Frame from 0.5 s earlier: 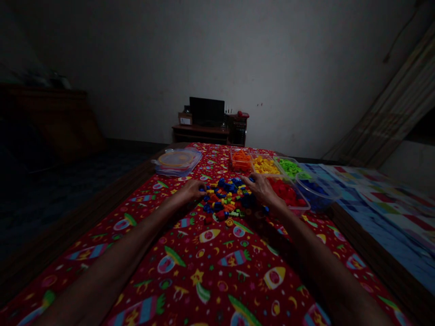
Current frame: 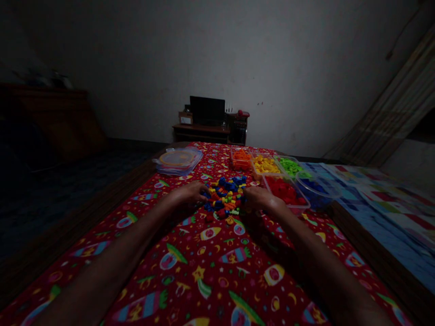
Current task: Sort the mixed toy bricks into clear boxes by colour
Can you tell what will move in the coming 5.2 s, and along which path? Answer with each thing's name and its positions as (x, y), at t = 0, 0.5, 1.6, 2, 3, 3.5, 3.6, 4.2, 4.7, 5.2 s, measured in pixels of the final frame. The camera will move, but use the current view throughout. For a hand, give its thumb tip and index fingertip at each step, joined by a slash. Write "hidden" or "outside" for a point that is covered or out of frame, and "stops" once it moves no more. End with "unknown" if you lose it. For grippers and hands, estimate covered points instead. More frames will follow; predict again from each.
left hand: (207, 201)/(210, 198) (212, 192)/(211, 191) (225, 185)/(223, 161) (205, 178)/(212, 172) (218, 190)/(220, 188) (215, 195)/(212, 196) (215, 195)/(211, 196) (224, 202)/(225, 203) (220, 195)/(220, 199) (229, 195)/(230, 187)
right hand: (248, 206)/(246, 202) (247, 194)/(241, 192) unknown

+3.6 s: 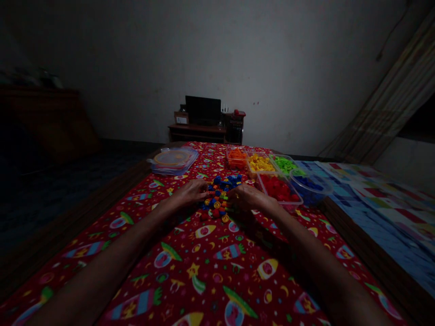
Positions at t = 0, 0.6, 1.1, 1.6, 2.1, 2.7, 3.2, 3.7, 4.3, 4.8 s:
bunch of orange toy bricks: hidden hidden hidden (219, 190) (221, 193) hidden hidden hidden (227, 190) (229, 193)
left hand: (210, 194)/(206, 195) (219, 200)/(220, 201) (215, 194)/(215, 197) (223, 193)/(224, 185) (222, 186)/(223, 188) (211, 200)/(217, 195) (216, 200)/(220, 199) (217, 196)/(219, 195) (221, 188)/(221, 192) (229, 191)/(227, 190)
right hand: (235, 201)/(232, 204) (225, 205)/(229, 207) (229, 201)/(232, 201) (224, 192)/(217, 188) (227, 189)/(228, 193) (236, 173)/(240, 180) (225, 208)/(224, 209) (218, 210)/(224, 214) (230, 192)/(230, 194) (231, 180)/(226, 192)

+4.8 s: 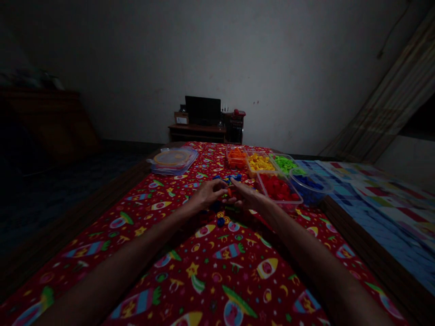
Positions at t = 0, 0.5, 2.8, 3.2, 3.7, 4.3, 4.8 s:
bunch of orange toy bricks: (229, 193) (226, 194) (231, 152) hidden hidden hidden hidden
left hand: (228, 191)/(226, 190) (227, 187)/(227, 185) (199, 181)/(204, 184) (210, 184)/(216, 185) (221, 196)/(222, 199) (243, 207)/(239, 209) (232, 189)/(230, 192)

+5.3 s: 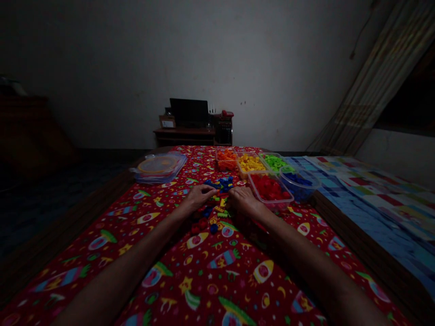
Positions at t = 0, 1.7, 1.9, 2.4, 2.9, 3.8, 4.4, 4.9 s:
left hand: (218, 192)/(216, 194) (186, 188)/(189, 193) (187, 188)/(189, 193) (196, 193)/(200, 191) (193, 193)/(196, 194) (202, 192)/(204, 189) (184, 184)/(188, 189) (184, 186)/(189, 192)
right hand: (231, 200)/(231, 198) (223, 138)/(226, 143) (225, 141)/(225, 144) (216, 185)/(217, 190) (214, 191)/(215, 193) unknown

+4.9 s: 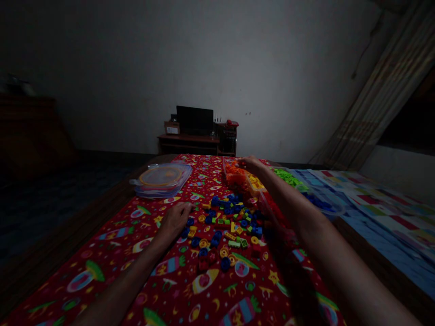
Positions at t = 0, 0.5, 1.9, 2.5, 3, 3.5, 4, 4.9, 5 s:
handful of blue toy bricks: hidden hidden (227, 215) (234, 213) (236, 212) (235, 211) (231, 219) (238, 214) (231, 221)
left hand: (192, 204)/(195, 210) (191, 205)/(195, 211) (214, 219)/(217, 214) (207, 215)/(210, 211) (211, 216)/(212, 213) (213, 223)/(220, 212) (210, 220)/(213, 212) (198, 234)/(205, 229) (203, 237)/(208, 234)
right hand: (235, 158)/(235, 160) (234, 153)/(234, 154) (236, 212)/(232, 215) (241, 218)/(232, 213) (236, 217)/(233, 211) (237, 219)/(223, 209) (232, 230)/(226, 224) (232, 207)/(236, 211) (224, 219)/(225, 219)

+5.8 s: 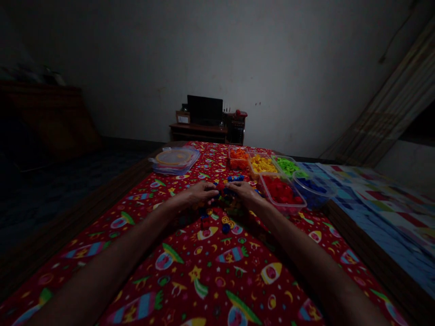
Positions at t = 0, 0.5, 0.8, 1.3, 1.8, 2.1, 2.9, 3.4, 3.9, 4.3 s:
handful of blue toy bricks: (225, 191) (226, 188) (227, 192) (228, 190) (247, 168) (318, 165) hidden hidden hidden hidden
left hand: (221, 193)/(217, 197) (221, 184)/(215, 195) (225, 188)/(225, 192) (212, 173)/(218, 177) (217, 171)/(217, 166) (213, 175)/(215, 173) (199, 200)/(202, 192) (207, 199)/(213, 194) (216, 198)/(219, 199) (216, 198)/(217, 197)
right hand: (225, 185)/(225, 191) (226, 185)/(225, 188) (223, 182)/(222, 186) (223, 185)/(222, 184) (245, 172)/(242, 168) (310, 163)/(308, 160) (265, 165)/(260, 167) (235, 201)/(230, 197) (230, 197)/(228, 198) (226, 202)/(223, 200)

